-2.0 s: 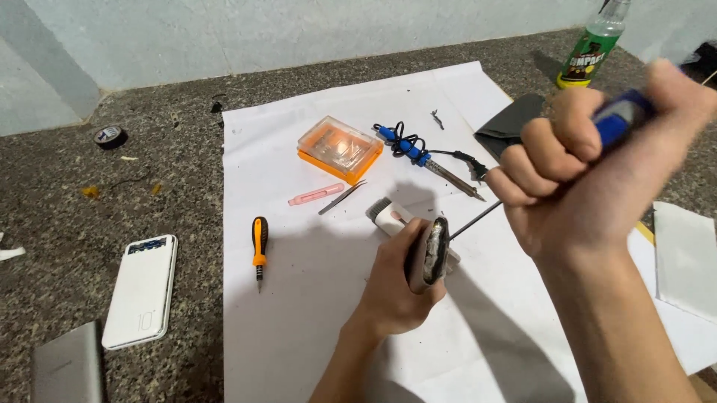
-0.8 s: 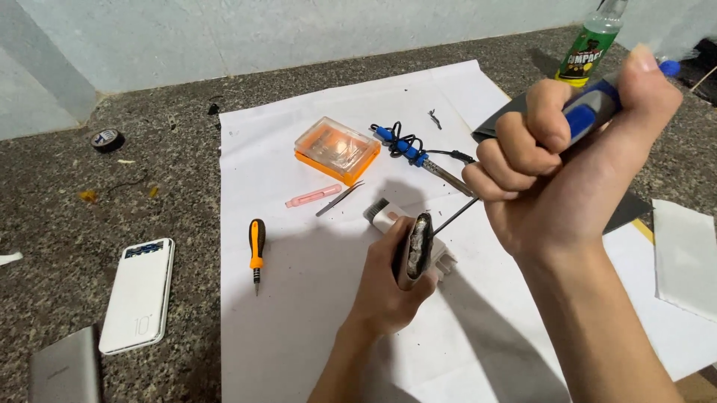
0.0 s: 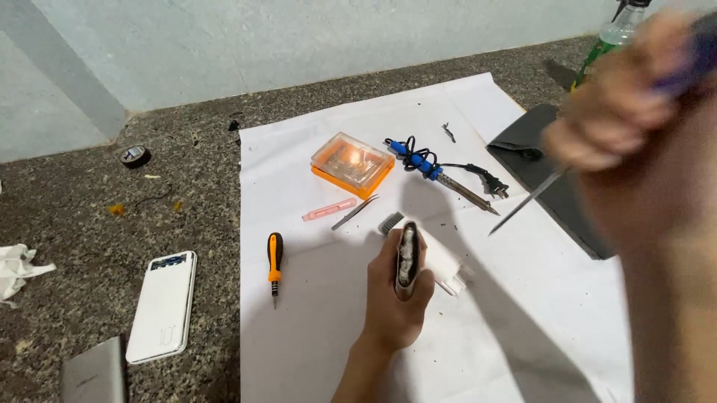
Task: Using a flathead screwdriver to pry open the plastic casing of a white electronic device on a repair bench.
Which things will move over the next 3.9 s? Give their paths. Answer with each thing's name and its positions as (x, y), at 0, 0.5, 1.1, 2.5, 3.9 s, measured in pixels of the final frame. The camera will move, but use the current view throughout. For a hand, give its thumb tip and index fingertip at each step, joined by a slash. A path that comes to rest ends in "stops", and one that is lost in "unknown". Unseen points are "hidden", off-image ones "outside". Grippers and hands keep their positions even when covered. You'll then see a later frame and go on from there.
blue and gray flathead screwdriver: (670, 78) (569, 277) (596, 314) (629, 283) (566, 221)
silver-white open-ended device casing: (407, 260) (402, 289) (447, 318) (439, 304) (434, 303)
left hand: (429, 264)/(422, 254) (445, 283)/(391, 252) (481, 306)/(442, 294) (477, 294)/(462, 273) (472, 292)/(458, 274)
right hand: (686, 55)/(646, 98) (621, 200)/(558, 249) outside (624, 256)/(606, 325) (594, 180)/(554, 255)

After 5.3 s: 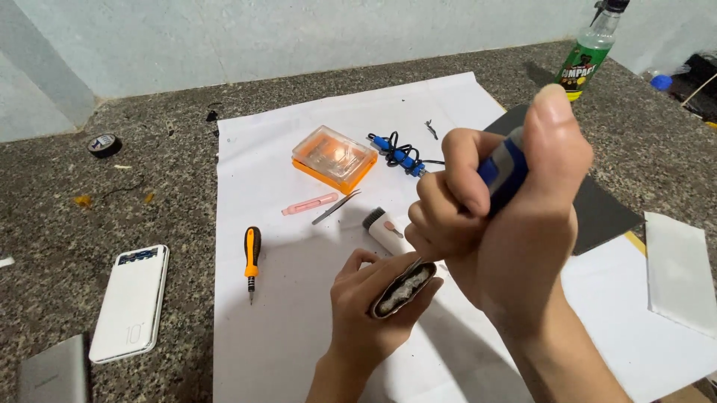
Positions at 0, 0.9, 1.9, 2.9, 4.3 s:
blue and gray flathead screwdriver: (499, 176) (546, 193) (489, 200) (556, 305) (495, 210)
silver-white open-ended device casing: (401, 289) (408, 296) (403, 290) (394, 271) (382, 264)
left hand: (438, 279)/(421, 264) (446, 285)/(434, 266) (437, 280)/(425, 266) (420, 271)/(417, 249) (411, 259)/(387, 280)
right hand: (542, 96)/(490, 206) (593, 129)/(531, 220) (518, 126)/(477, 226) (640, 312)/(541, 314) (500, 175)/(491, 238)

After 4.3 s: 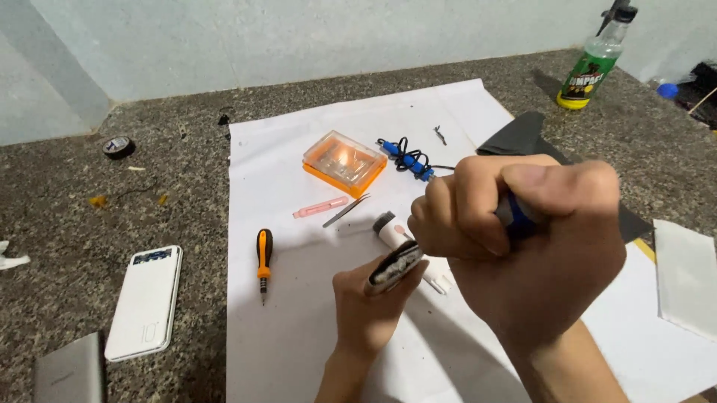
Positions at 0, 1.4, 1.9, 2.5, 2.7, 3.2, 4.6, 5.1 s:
blue and gray flathead screwdriver: (515, 217) (579, 298) (557, 212) (577, 243) (588, 264) (589, 305) (588, 332) outside
silver-white open-ended device casing: (393, 268) (409, 284) (403, 279) (405, 285) (405, 288) (404, 285) (409, 288) (415, 306)
left hand: (421, 264)/(397, 283) (428, 279)/(425, 269) (427, 275)/(417, 264) (431, 278)/(420, 270) (430, 282)/(423, 275) (428, 285)/(422, 272) (434, 284)/(429, 275) (439, 307)/(437, 288)
right hand: (522, 184)/(510, 244) (609, 286)/(570, 321) (577, 179)/(550, 239) (607, 224)/(564, 269) (623, 246)/(576, 289) (624, 302)/(577, 319) (611, 317)/(568, 349) outside

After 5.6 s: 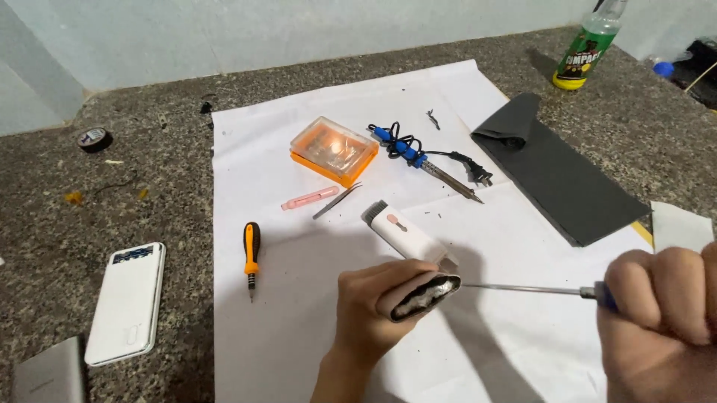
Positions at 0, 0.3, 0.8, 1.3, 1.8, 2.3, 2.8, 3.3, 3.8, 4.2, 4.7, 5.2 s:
blue and gray flathead screwdriver: (563, 325) (538, 288) (656, 271) (533, 193) (434, 86) (516, 199) (548, 295) (485, 141) (503, 162) (565, 298) (592, 256) (633, 335)
silver-white open-ended device casing: (419, 294) (417, 294) (409, 289) (397, 265) (378, 238) (383, 239) (386, 241) (397, 259) (387, 243) (389, 245) (400, 270) (408, 275)
left hand: (438, 290)/(432, 272) (439, 286)/(432, 268) (439, 287)/(427, 268) (433, 265)/(414, 257) (412, 241)/(404, 237) (418, 240)/(388, 269) (422, 243)/(407, 258) (427, 255)/(395, 275) (418, 246)/(386, 272) (426, 248)/(406, 261) (426, 265)/(421, 257) (421, 283)/(422, 257)

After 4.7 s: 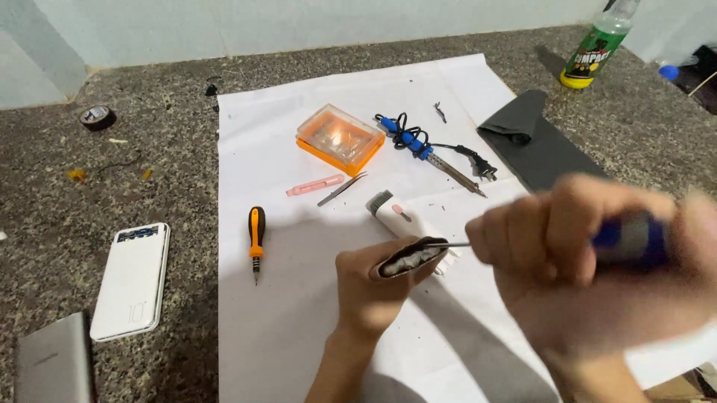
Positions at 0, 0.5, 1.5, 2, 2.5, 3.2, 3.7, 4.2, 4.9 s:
blue and gray flathead screwdriver: (618, 242) (649, 320) (516, 298) (524, 269) (513, 280) (498, 299) (553, 322) (634, 283) (466, 315)
silver-white open-ended device casing: (409, 257) (416, 263) (421, 291) (416, 289) (417, 288) (421, 274) (426, 283) (425, 282) (420, 267)
left hand: (435, 254)/(430, 246) (428, 272)/(430, 246) (443, 279)/(439, 270) (444, 271)/(435, 269) (443, 266)/(435, 273) (425, 278)/(440, 261) (429, 268)/(443, 266) (434, 276)/(437, 258) (438, 270)/(436, 251)
right hand: (670, 218)/(586, 273) (635, 354)/(612, 339) (663, 325)/(645, 360) (651, 225)/(636, 279) (625, 271)/(628, 303) (654, 378)/(622, 389) (686, 357)/(695, 387) (681, 275)/(608, 326) outside

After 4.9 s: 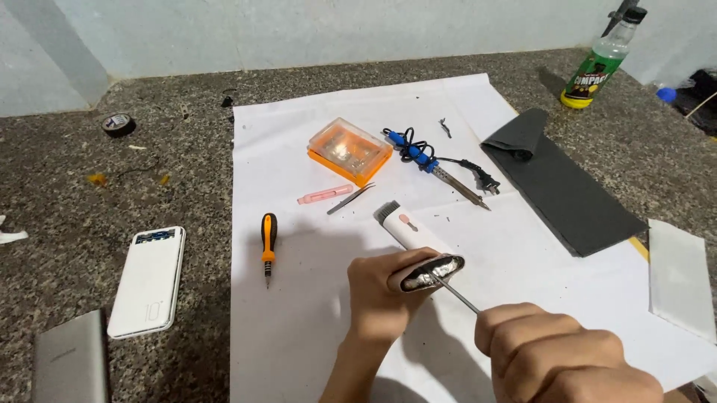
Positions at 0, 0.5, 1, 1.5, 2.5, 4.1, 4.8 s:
blue and gray flathead screwdriver: (473, 309) (600, 339) (609, 349) (611, 337) (592, 242) (639, 368) (572, 328)
silver-white open-ended device casing: (426, 273) (427, 282) (420, 263) (424, 280) (421, 267) (448, 298) (442, 290)
left hand: (443, 277)/(442, 258) (451, 282)/(440, 265) (446, 270)/(438, 251) (436, 280)/(438, 263) (444, 271)/(432, 250) (456, 288)/(455, 269) (447, 278)/(451, 268)
right hand: outside (644, 328)/(577, 356) (649, 341)/(574, 353) (625, 331)/(583, 353) (520, 292)/(572, 267) (667, 364)/(652, 389) (629, 356)/(663, 387)

